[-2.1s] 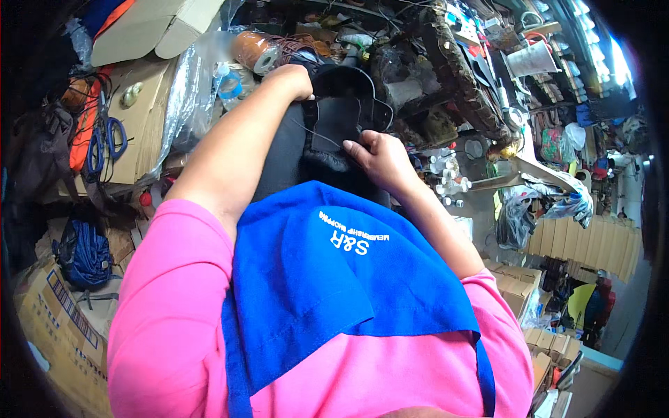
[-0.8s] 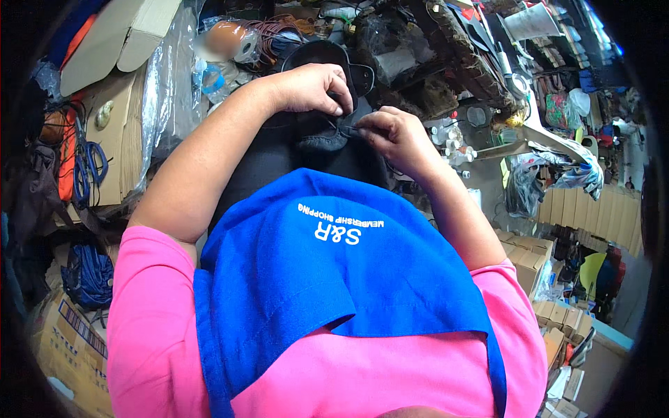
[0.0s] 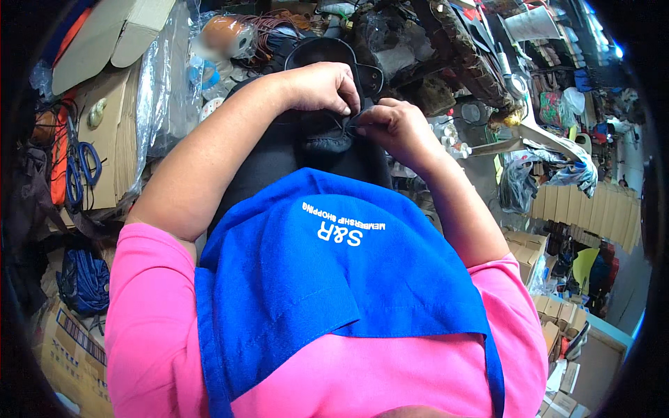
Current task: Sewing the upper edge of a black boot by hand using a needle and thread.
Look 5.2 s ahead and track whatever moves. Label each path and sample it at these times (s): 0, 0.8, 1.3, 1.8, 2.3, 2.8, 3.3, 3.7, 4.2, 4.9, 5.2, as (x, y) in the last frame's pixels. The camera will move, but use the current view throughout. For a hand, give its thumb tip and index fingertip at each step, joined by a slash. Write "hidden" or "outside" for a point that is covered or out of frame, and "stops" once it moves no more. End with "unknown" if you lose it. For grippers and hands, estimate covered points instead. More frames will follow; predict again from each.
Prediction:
needle and thread: (348, 125) (347, 126) (346, 127) (341, 124) (311, 122) (326, 122) (327, 123) (333, 125) (331, 125) (332, 123) (333, 128)
left hand: (343, 116)/(355, 112) (332, 122)/(350, 113) (329, 123)/(350, 112) (328, 122)/(348, 109) (221, 113)/(244, 94) (299, 125)/(311, 121) (297, 122)/(312, 117) (306, 125)/(317, 122) (311, 126)/(317, 123) (316, 129)/(314, 118) (324, 129)/(321, 121)
right hand: (366, 134)/(362, 125) (365, 135)/(358, 127) (370, 137)/(356, 126) (354, 135)/(350, 126) (358, 143)/(345, 128) (365, 138)/(344, 124) (360, 129)/(344, 123) (358, 134)/(342, 124) (356, 136)/(342, 123) (347, 135)/(340, 121) (339, 129)/(342, 126)

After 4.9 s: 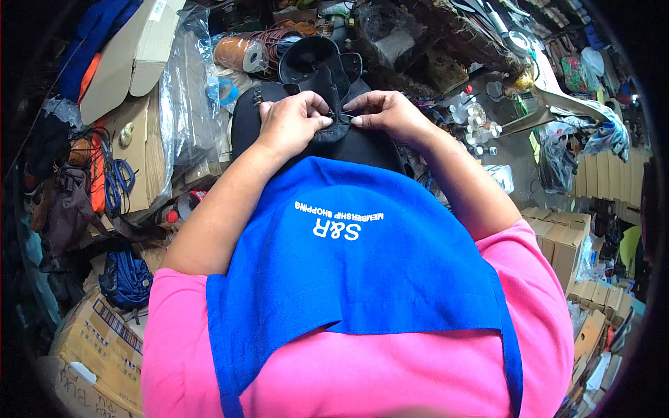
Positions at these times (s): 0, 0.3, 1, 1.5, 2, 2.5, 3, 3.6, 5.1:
needle and thread: (338, 114) (339, 119) (356, 122) (345, 108) (338, 114) (334, 112) (356, 97) (350, 113) (327, 112)
left hand: (324, 123)/(321, 113) (330, 121)/(327, 115) (324, 117)/(324, 112) (322, 118)/(325, 112) (213, 136)/(215, 133) (158, 127)/(164, 133) (335, 107)/(340, 85) (335, 114)/(340, 103) (240, 116)/(230, 125)
right hand: (352, 123)/(345, 111) (344, 119)/(348, 115) (376, 122)/(379, 122) (368, 113)/(363, 106) (417, 106)/(417, 105) (459, 68)/(452, 70) (374, 100)/(369, 93) (362, 116)/(357, 110) (411, 87)/(405, 94)

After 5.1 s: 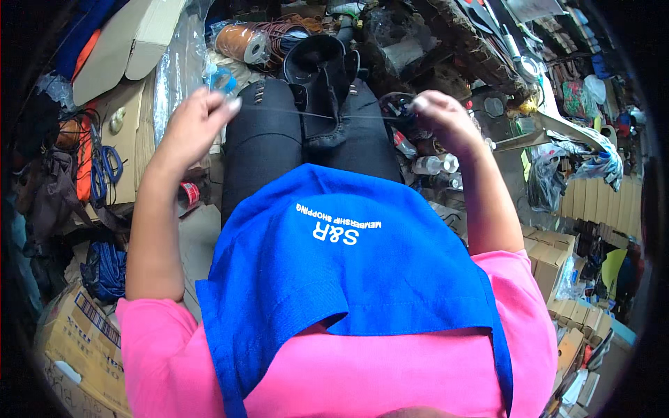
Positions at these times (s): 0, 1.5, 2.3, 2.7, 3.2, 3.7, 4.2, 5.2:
needle and thread: (329, 117) (360, 128) (356, 117) (349, 116) (347, 117) (347, 119) (325, 121) (340, 118)
left hand: (239, 111)/(227, 120) (322, 137)/(319, 125) (341, 98)/(346, 71) (335, 105)/(343, 99) (336, 111)/(350, 103) (335, 114)/(347, 102) (274, 112)/(305, 87) (317, 124)/(327, 116)
right hand: (418, 101)/(410, 107) (387, 130)/(409, 132) (382, 125)/(370, 115) (377, 120)/(365, 113) (377, 124)/(361, 115) (360, 124)/(355, 119) (369, 133)/(353, 120) (370, 120)/(354, 115)

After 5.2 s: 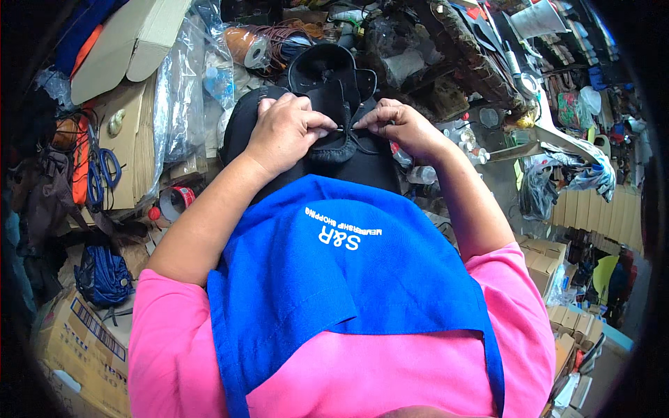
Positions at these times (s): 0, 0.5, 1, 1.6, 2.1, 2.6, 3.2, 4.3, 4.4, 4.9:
needle and thread: (343, 130) (345, 128) (345, 132) (346, 128) (346, 127) (344, 131) (335, 118) (361, 131) (362, 122) (352, 121)
left hand: (320, 134)/(330, 127) (327, 129)/(333, 122) (329, 140)/(326, 135) (323, 130)/(329, 124) (325, 136)/(329, 125) (336, 135)/(332, 126) (324, 92)/(325, 84) (332, 130)/(330, 125) stops
right hand: (372, 132)/(356, 127) (369, 135)/(353, 126) (368, 143)/(354, 131) (363, 137)/(354, 124) (361, 138)/(353, 124) (350, 132)/(352, 128) (350, 131)/(356, 129) (384, 140)/(386, 136) (390, 120)/(391, 114) (374, 131)/(372, 124)

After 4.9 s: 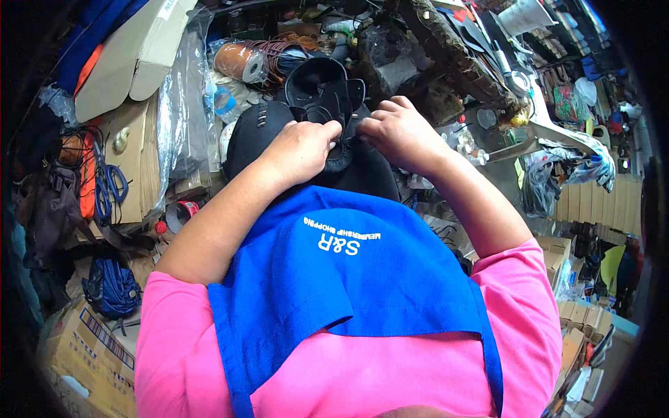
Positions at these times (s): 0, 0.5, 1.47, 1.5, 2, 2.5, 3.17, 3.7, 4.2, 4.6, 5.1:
needle and thread: (348, 132) (341, 127) (333, 137) (336, 136) (350, 117) (347, 133) (339, 138) (337, 134) (345, 142) (331, 141) (313, 144)
left hand: (330, 142)/(328, 136) (323, 142)/(326, 139) (142, 142)/(146, 142) (135, 144)/(140, 141) (336, 131)/(341, 110) (336, 137)/(338, 128) (323, 145)/(340, 140) (329, 131)/(334, 105) (261, 108)/(254, 129) (224, 90)/(227, 119) (319, 183)/(318, 159)
right hand: (370, 140)/(368, 133) (368, 141)/(362, 137) (471, 105)/(464, 105) (482, 113)/(474, 113) (367, 130)/(361, 122) (360, 134)/(355, 129) (363, 143)/(357, 143) (348, 139)/(345, 137) (391, 132)/(398, 136) (389, 151)/(393, 154) (339, 130)/(346, 98)

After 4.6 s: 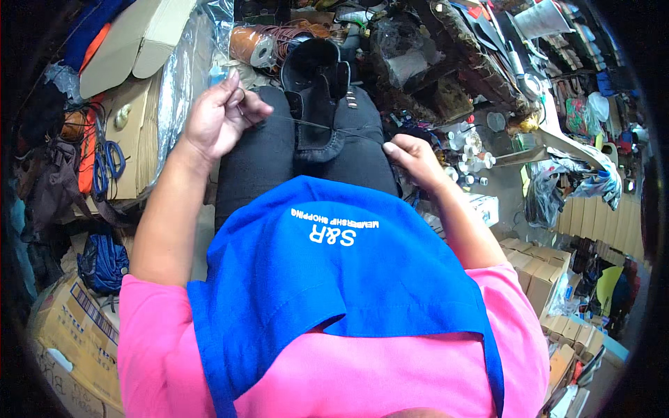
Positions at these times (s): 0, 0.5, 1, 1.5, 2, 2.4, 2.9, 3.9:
black leather boot: (317, 100) (322, 102) (362, 105) (422, 152) (427, 144) (420, 136) (433, 147) (400, 131)
needle and thread: (332, 129) (313, 130) (317, 123) (403, 174) (369, 164) (370, 172) (356, 175) (333, 167)
left hand: (227, 71)/(228, 100) (317, 170)/(318, 145) (341, 167)/(345, 148) (367, 209)/(383, 178) (251, 136)/(265, 124) (262, 155)/(281, 137) (257, 152)/(284, 136) (226, 172)/(241, 161)
right hand: (392, 143)/(397, 147) (341, 118)/(351, 86) (376, 135)/(393, 135) (424, 179)/(440, 193) (429, 173)/(441, 184) (421, 166)/(435, 174) (435, 178)/(450, 188) (407, 158)/(423, 169)

